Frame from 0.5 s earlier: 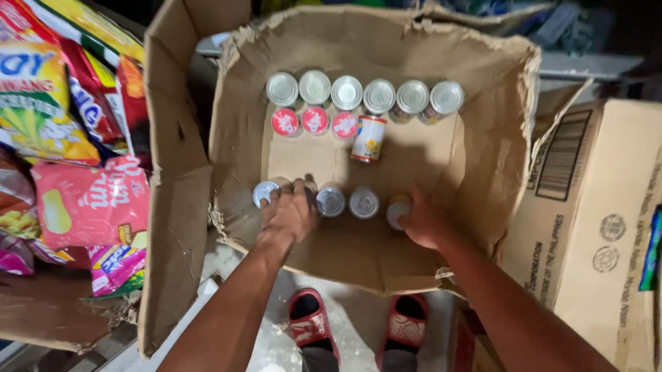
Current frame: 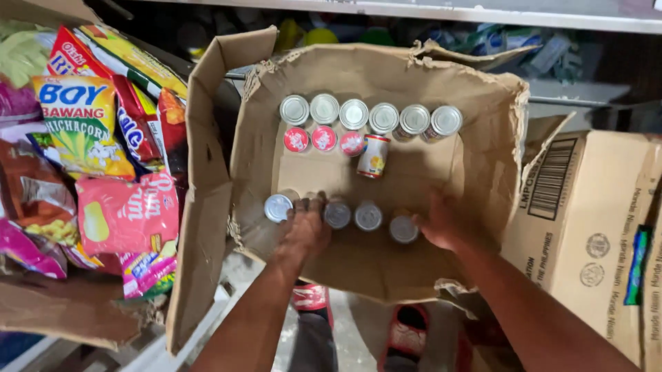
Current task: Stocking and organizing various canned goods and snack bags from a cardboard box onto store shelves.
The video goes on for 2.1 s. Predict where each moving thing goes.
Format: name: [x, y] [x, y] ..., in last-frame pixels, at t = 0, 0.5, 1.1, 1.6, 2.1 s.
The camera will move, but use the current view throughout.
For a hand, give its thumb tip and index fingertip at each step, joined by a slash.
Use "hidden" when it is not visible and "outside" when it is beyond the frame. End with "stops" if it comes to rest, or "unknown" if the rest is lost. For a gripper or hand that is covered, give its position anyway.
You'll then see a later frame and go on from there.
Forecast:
small can with red, white and yellow label: [373, 156] [373, 156] [416, 141] [404, 156] [406, 148]
left hand: [323, 230]/[318, 201] [355, 208]/[347, 199] [396, 174]/[400, 164] [396, 179]/[395, 163] [387, 171]/[392, 166]
right hand: [415, 221]/[431, 189] [422, 207]/[438, 187] [401, 166]/[403, 148] [397, 180]/[401, 165] [417, 177]/[414, 157]

